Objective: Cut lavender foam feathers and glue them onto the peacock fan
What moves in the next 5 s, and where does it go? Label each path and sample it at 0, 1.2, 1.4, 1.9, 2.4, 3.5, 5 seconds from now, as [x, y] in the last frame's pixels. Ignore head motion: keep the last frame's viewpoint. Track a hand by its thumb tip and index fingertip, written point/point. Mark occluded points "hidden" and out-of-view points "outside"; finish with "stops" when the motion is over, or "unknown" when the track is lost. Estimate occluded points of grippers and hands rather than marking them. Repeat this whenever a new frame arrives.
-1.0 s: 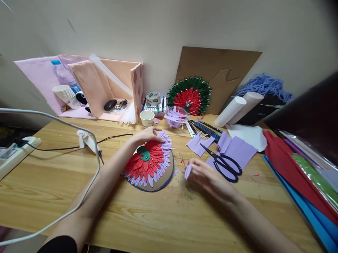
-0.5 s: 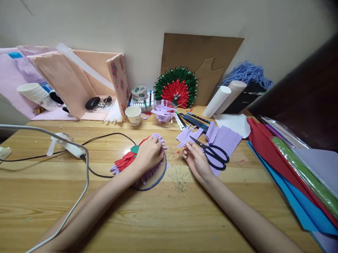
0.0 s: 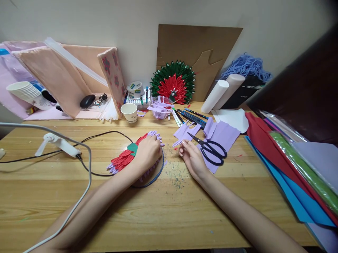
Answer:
lavender foam feather: [178, 143] [162, 145] [163, 145] [159, 149] [160, 149] [160, 148] [157, 149]
left hand: [157, 146]/[158, 148] [155, 149]/[155, 150] [154, 148]/[154, 149] [154, 148]/[154, 148] [156, 148]/[155, 149] [155, 149]/[155, 149] [120, 145]/[121, 144]
right hand: [183, 142]/[183, 143] [167, 143]/[167, 145] [167, 144]/[168, 145] [163, 149]/[164, 151] [162, 149]/[163, 151] [162, 148]/[163, 150] [161, 151]/[160, 153]

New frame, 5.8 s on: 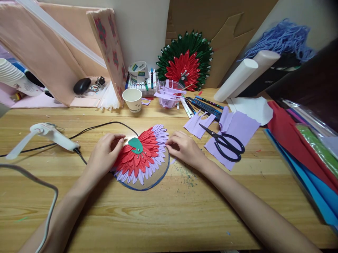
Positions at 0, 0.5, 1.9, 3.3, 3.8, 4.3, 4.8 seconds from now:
red and lavender peacock fan: [141, 159] [141, 158] [142, 158] [129, 168] [132, 160] [144, 147] [148, 154]
left hand: [125, 140]/[126, 138] [122, 139]/[124, 138] [125, 140]/[126, 139] [121, 142]/[124, 144] [118, 141]/[123, 140] [125, 143]/[130, 136] [139, 152]/[143, 148]
right hand: [169, 145]/[166, 147] [174, 147]/[173, 148] [170, 145]/[170, 148] [174, 149]/[166, 151] [166, 156]/[161, 152] [174, 145]/[169, 146] [167, 139]/[169, 132]

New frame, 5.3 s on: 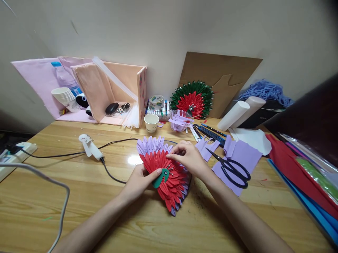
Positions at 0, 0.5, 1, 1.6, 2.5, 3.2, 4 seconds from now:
left hand: [162, 169]/[164, 167] [162, 169]/[163, 167] [162, 169]/[163, 168] [162, 169]/[163, 168] [160, 165]/[161, 162] [142, 149]/[143, 150] [148, 155]/[147, 158]
right hand: [167, 155]/[171, 156] [172, 151]/[170, 153] [175, 154]/[171, 157] [175, 153]/[172, 155] [184, 139]/[181, 137] [187, 146]/[191, 153] [185, 148]/[191, 155]

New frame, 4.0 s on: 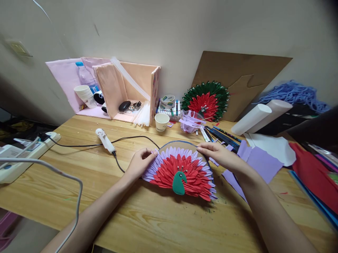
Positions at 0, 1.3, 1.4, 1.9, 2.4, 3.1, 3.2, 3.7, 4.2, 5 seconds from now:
red and lavender peacock fan: [180, 171] [178, 172] [178, 172] [179, 166] [177, 153] [175, 157] [178, 159] [177, 165] [190, 161] [190, 165]
white tissue sheet: [272, 148] [272, 148] [272, 148] [272, 148] [272, 148] [272, 148] [272, 148] [272, 148] [272, 148] [262, 139]
left hand: [158, 152]/[156, 156] [154, 153]/[153, 155] [155, 152]/[153, 154] [150, 146]/[151, 148] [155, 154]/[148, 144] [154, 147]/[155, 151] [153, 146]/[154, 153] [162, 155]/[158, 150] [178, 154]/[170, 149] [177, 155]/[169, 153]
right hand: [196, 149]/[201, 156] [194, 150]/[199, 157] [194, 150]/[199, 157] [197, 146]/[199, 153] [194, 141]/[189, 140] [195, 147]/[191, 145] [196, 148]/[193, 146] [199, 154]/[195, 151] [221, 145]/[213, 143] [263, 153]/[257, 151]

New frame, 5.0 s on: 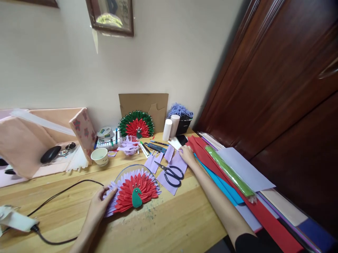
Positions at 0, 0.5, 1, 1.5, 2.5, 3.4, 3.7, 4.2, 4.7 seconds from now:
white tissue sheet: [175, 143] [173, 145] [173, 145] [173, 145] [173, 145] [173, 145] [173, 145] [171, 145] [163, 151]
right hand: [180, 152]/[178, 151] [182, 144]/[186, 141] [180, 144]/[189, 139] [182, 148]/[190, 142] [177, 160]/[178, 152] [178, 160]/[178, 152] [178, 160]/[178, 152] [178, 157]/[174, 152] [175, 151]/[174, 154]

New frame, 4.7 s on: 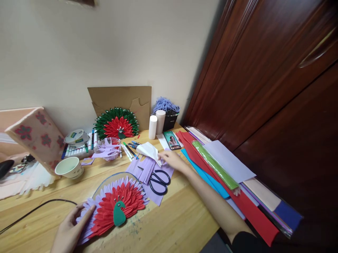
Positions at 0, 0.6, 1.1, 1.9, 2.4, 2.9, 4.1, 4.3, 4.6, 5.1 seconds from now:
right hand: [161, 151]/[160, 155] [175, 139]/[177, 140] [175, 141]/[176, 142] [166, 147]/[176, 140] [177, 137]/[172, 132] [173, 138]/[169, 134] [175, 141]/[171, 139] [176, 140]/[171, 138] [177, 145]/[173, 141] [181, 151]/[176, 147]

